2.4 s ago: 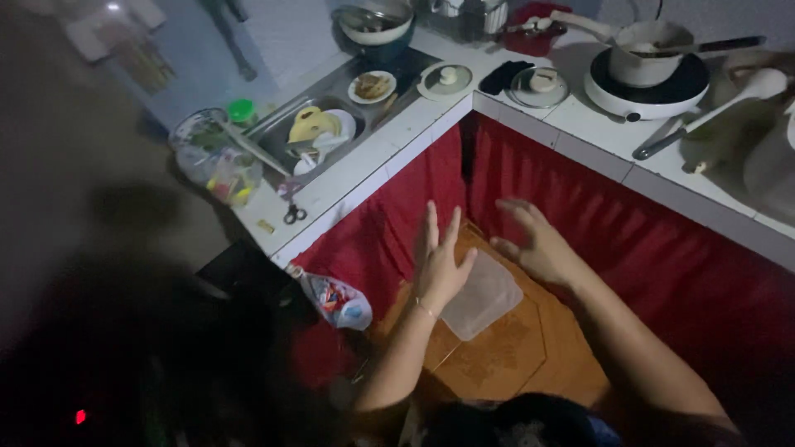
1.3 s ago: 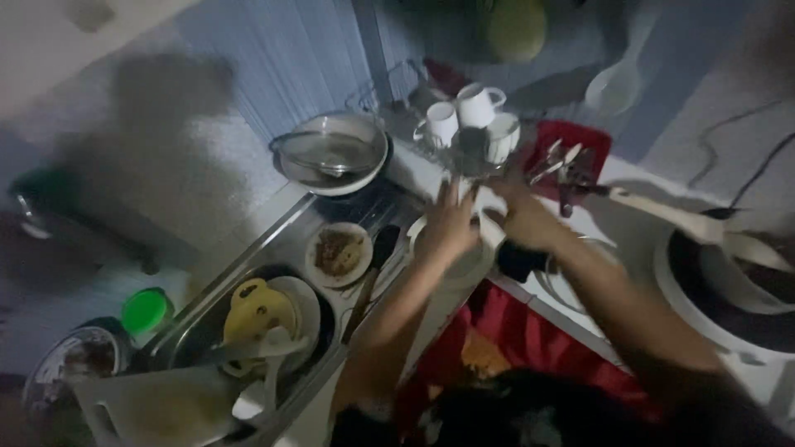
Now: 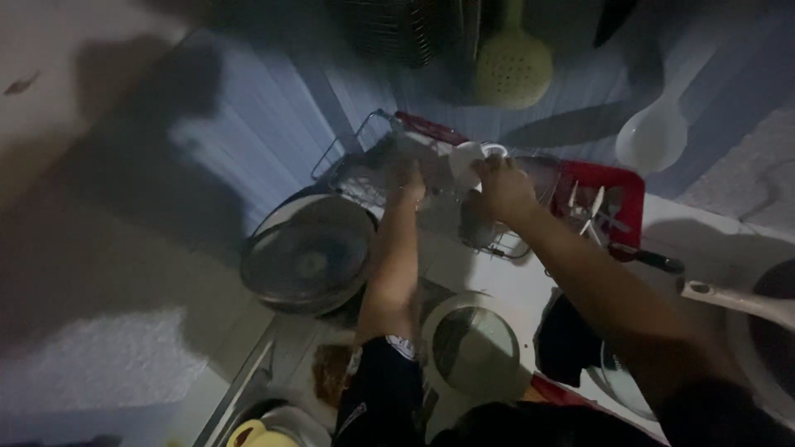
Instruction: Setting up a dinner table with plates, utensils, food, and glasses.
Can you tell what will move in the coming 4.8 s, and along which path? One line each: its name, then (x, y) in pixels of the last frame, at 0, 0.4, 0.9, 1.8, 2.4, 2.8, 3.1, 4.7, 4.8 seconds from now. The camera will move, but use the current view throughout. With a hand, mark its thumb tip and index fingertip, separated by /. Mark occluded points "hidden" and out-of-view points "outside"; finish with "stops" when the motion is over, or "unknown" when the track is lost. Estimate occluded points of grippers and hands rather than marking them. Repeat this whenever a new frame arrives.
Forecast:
tall clear glass: hidden hidden hidden hidden hidden (405, 176) (418, 195) (301, 398) outside
short clear glass: hidden hidden hidden hidden hidden hidden (457, 198) (356, 435) outside
dark gray plastic cup: hidden hidden hidden hidden hidden hidden hidden (352, 348) (339, 401)
white mug: (470, 164) (458, 161) (402, 136) (412, 163) (417, 168) hidden hidden hidden hidden
left hand: (428, 174)/(410, 158) (438, 180)/(429, 171) (440, 203)/(439, 205) (459, 208)/(449, 211) (453, 192)/(437, 183) (387, 204)/(404, 202) (406, 224)/(438, 208) (377, 408)/(360, 400) outside
right hand: (470, 195)/(476, 170) (458, 182)/(461, 144) (403, 148)/(420, 116) (403, 167)/(417, 150) (453, 176)/(463, 155) (491, 149)/(496, 142) (473, 209)/(462, 203) (385, 419)/(389, 397) outside/(354, 435)

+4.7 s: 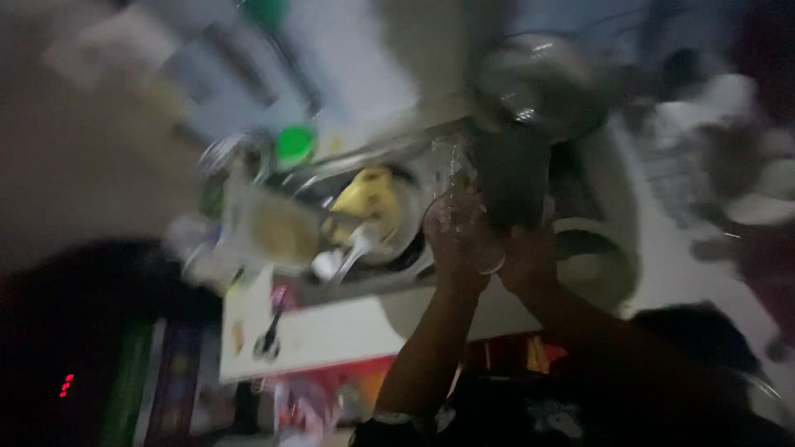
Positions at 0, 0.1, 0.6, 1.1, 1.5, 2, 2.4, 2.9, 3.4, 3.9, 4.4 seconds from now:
tall clear glass: (452, 174) (411, 202) outside outside outside outside outside outside outside hidden hidden
short clear glass: (462, 231) (427, 257) outside outside outside outside outside outside outside outside hidden
dark gray plastic cup: (513, 176) (470, 202) outside outside outside outside outside outside hidden hidden hidden
left hand: (492, 229)/(484, 215) (444, 246)/(431, 233) outside outside outside outside outside outside outside outside unknown
right hand: (489, 242)/(503, 233) (454, 259)/(458, 232) outside outside outside outside outside outside outside outside unknown

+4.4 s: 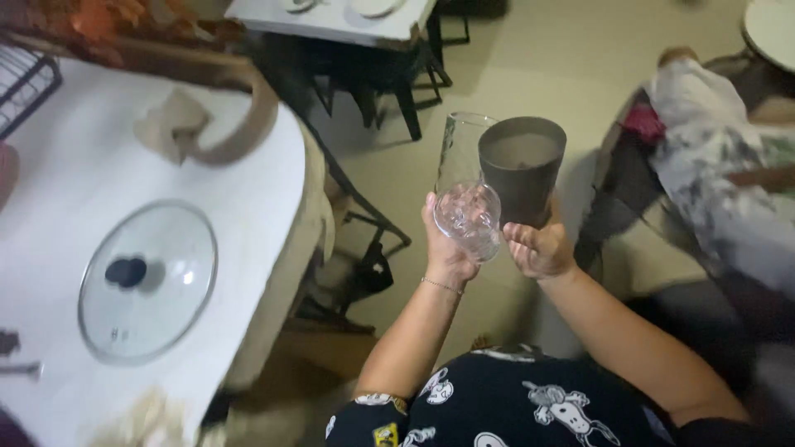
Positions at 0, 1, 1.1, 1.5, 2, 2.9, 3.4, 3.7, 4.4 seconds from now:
tall clear glass: (465, 156) outside outside outside outside outside outside outside outside
short clear glass: (468, 220) (436, 1) outside outside outside outside outside outside outside
dark gray plastic cup: (520, 171) outside outside outside outside outside outside stops
left hand: (431, 191)/(467, 188) outside outside outside outside outside outside outside outside
right hand: (512, 229)/(534, 180) outside outside outside outside outside outside outside outside

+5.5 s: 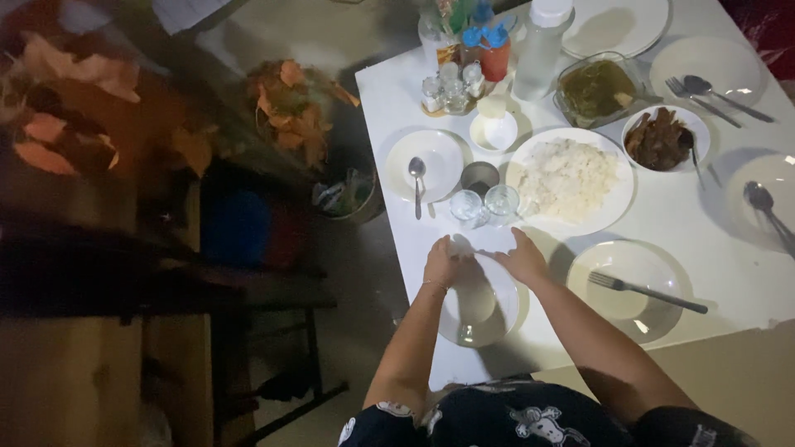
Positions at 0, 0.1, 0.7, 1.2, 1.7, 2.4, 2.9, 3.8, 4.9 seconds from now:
white plate with a fork: (625, 291) (625, 291) (625, 291) (625, 291) (623, 288) (621, 294) (618, 297) (624, 293) (640, 284)
metal fork: (647, 292) (647, 292) (647, 292) (647, 292) (647, 292) (647, 292) (647, 292) (633, 282) (659, 291)
white dish with spoon and fork: (763, 199) (763, 199) (763, 199) (763, 199) (763, 199) (763, 199) (763, 199) (763, 199) outside
left hand: (461, 253)/(449, 234) (462, 255)/(451, 237) (458, 274)/(451, 246) (437, 279)/(431, 266) (431, 301)/(428, 299) (436, 308)/(430, 307) (436, 311)/(418, 302) (625, 340)/(605, 308) (659, 306)/(631, 253)
right hand: (492, 254)/(512, 229) (488, 254)/(503, 239) (484, 271)/(495, 256) (505, 285)/(512, 273) (582, 303)/(604, 280) (585, 308)/(588, 292) (590, 322)/(591, 303) (669, 303)/(669, 278) outside

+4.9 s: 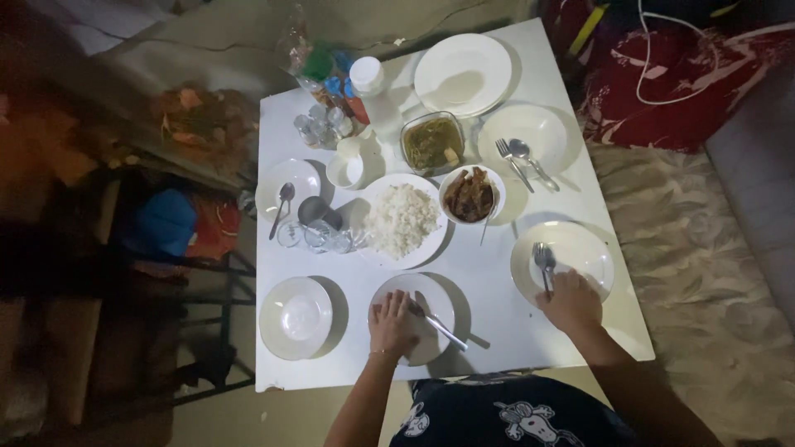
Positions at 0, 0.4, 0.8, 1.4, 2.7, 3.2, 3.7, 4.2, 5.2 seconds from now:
metal fork: (437, 324) (437, 324) (437, 324) (437, 324) (437, 324) (399, 321) (413, 335) stops
white plate with spoon and fork: (523, 143) (523, 143) (525, 141) (540, 141) stops
left hand: (418, 339)/(408, 291) (419, 338)/(409, 291) (421, 338)/(411, 293) (418, 341)/(412, 294) (382, 334)/(376, 324) (372, 328)/(372, 324) (363, 332)/(368, 327) (362, 336)/(369, 327) (356, 325)/(363, 320)
right hand: (540, 293)/(555, 280) (555, 188)/(572, 173) (552, 166)/(557, 171) (516, 192)/(521, 186) (459, 291)/(457, 273) (410, 344)/(410, 330) (371, 205)/(371, 195) (362, 156)/(342, 142) (357, 152)/(352, 137)

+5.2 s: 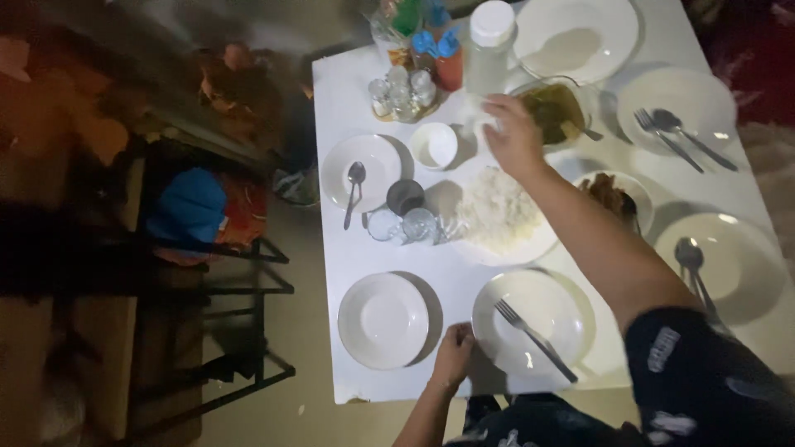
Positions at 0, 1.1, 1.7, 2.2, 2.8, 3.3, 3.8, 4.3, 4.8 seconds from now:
white rice paddle: (473, 114) (578, 175) (545, 204) (518, 181) (473, 191) (497, 182) (541, 194) (544, 201) (539, 225)
left hand: (470, 333)/(470, 326) (473, 258)/(467, 252) (477, 261)/(470, 260) (475, 259)/(466, 261) (479, 259)/(471, 261) (475, 260)/(465, 259) (475, 258)/(465, 258) (463, 263)/(453, 262) (350, 379)/(355, 381)
right hand: (486, 128)/(482, 109) (566, 202)/(568, 201) (546, 235)/(547, 217) (529, 197)/(526, 190) (484, 205)/(483, 209) (510, 189)/(504, 183) (539, 229)/(547, 203) (528, 246)/(534, 216) (423, 380)/(414, 362)

